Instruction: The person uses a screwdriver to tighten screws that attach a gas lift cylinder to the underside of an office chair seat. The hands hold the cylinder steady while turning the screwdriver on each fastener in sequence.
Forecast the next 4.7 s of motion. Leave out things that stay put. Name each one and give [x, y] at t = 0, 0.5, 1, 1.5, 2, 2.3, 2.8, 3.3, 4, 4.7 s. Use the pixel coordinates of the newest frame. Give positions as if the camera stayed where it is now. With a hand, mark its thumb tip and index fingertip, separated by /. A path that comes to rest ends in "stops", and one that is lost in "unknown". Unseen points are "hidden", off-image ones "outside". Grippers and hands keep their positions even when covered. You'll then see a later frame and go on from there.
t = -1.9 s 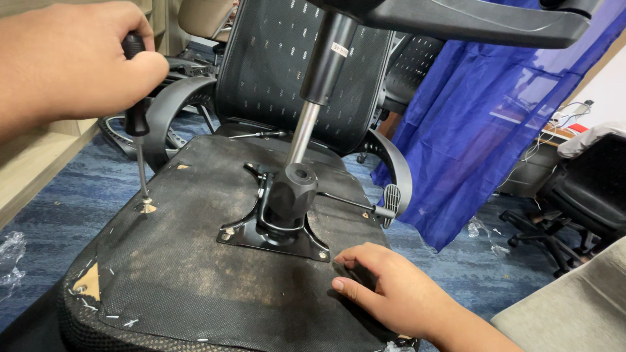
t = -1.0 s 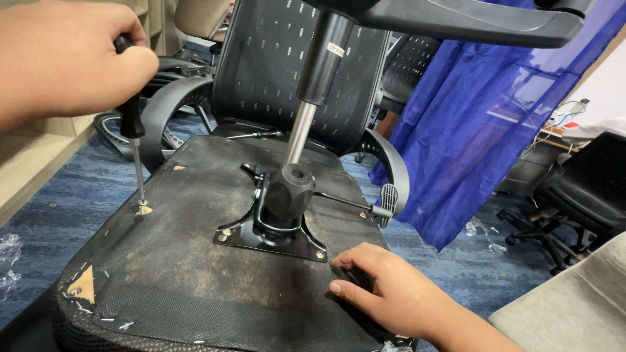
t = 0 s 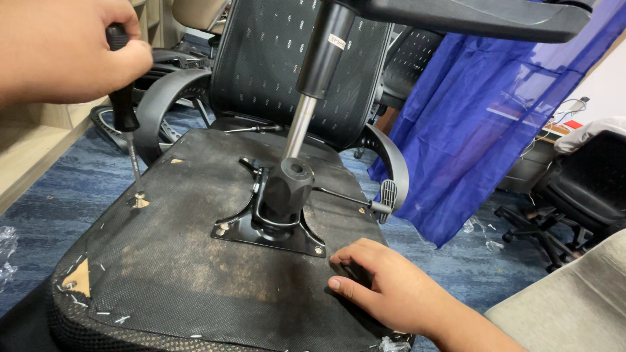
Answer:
left hand: [146, 57]/[124, 51] [149, 62]/[131, 52] [139, 45]/[133, 55] [137, 51]/[128, 52] [153, 59]/[123, 58] [152, 48]/[126, 56] [148, 57]/[123, 55] [139, 63]/[128, 57] [154, 60]/[133, 59] [143, 58]/[119, 54]

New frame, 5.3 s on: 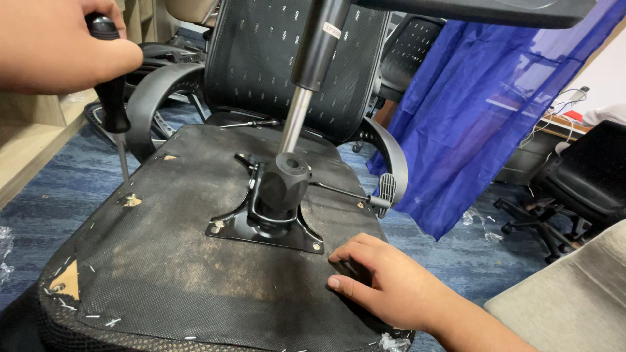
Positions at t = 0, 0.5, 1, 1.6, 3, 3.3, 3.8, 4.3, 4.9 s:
left hand: [137, 55]/[118, 50] [135, 61]/[115, 59] [138, 56]/[116, 59] [135, 53]/[115, 59] [122, 50]/[105, 50] [131, 56]/[102, 55] [123, 55]/[110, 52] [128, 50]/[111, 61] [121, 52]/[116, 55]

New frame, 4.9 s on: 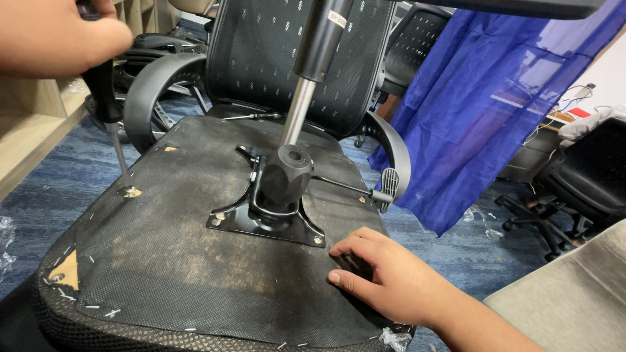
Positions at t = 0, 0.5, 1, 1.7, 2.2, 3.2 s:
left hand: [117, 38]/[112, 41] [129, 36]/[109, 40] [125, 40]/[102, 43] [124, 43]/[107, 48] [120, 38]/[112, 42] [128, 48]/[104, 44]

